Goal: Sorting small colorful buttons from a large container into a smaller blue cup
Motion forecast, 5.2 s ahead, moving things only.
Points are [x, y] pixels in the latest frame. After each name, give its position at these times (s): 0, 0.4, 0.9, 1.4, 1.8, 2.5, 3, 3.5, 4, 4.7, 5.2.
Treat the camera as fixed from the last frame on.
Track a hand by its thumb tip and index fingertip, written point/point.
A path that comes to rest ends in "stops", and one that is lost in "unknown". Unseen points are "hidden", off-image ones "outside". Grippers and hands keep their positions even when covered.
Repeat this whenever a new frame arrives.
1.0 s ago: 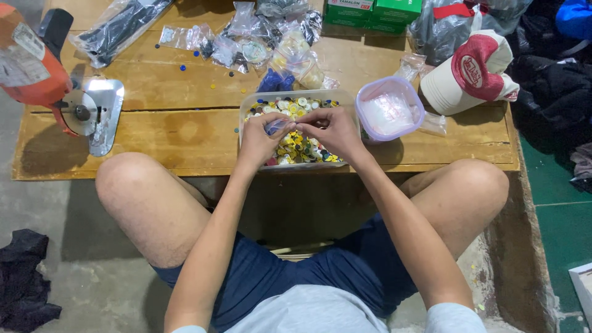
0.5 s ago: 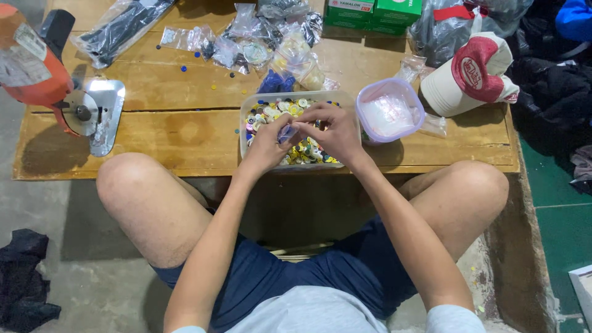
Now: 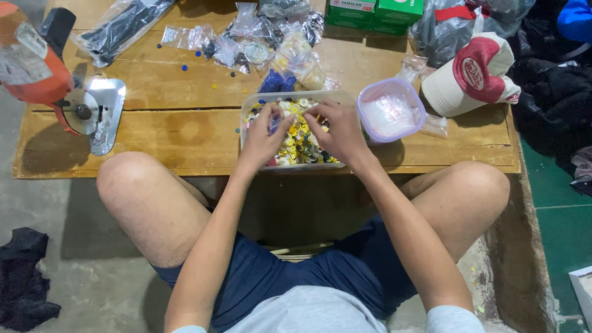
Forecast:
small clear plastic bag of blue buttons: [275, 123] [265, 121] [276, 133] [272, 127] [277, 127] [276, 127] [280, 131] [284, 130] [274, 113] [262, 117] [271, 127]
left hand: [293, 115]/[285, 119] [277, 118]/[269, 116] [284, 138]/[284, 131] [284, 126]/[286, 121] [297, 126]/[295, 121] [298, 123]/[296, 118] [306, 141]/[299, 126] [299, 138]/[299, 124] [288, 115]/[286, 114] [279, 109]/[268, 104] [285, 130]/[275, 126]
right hand: [305, 114]/[302, 115] [306, 141]/[307, 137] [310, 143]/[307, 136] [307, 127]/[306, 125] [299, 127]/[302, 122] [301, 116]/[300, 108] [287, 138]/[286, 131] [296, 124]/[301, 124] [315, 115]/[323, 105] [322, 121]/[320, 111] [319, 132]/[317, 127]

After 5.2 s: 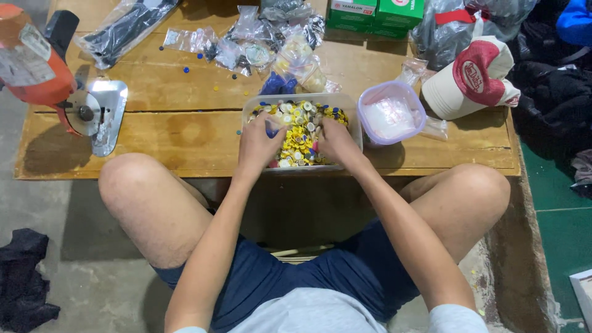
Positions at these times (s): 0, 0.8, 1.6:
left hand: [287, 130]/[277, 126] [295, 140]/[295, 125] [293, 132]/[294, 122]
right hand: [321, 133]/[318, 128] [301, 131]/[293, 123] [305, 129]/[301, 123]

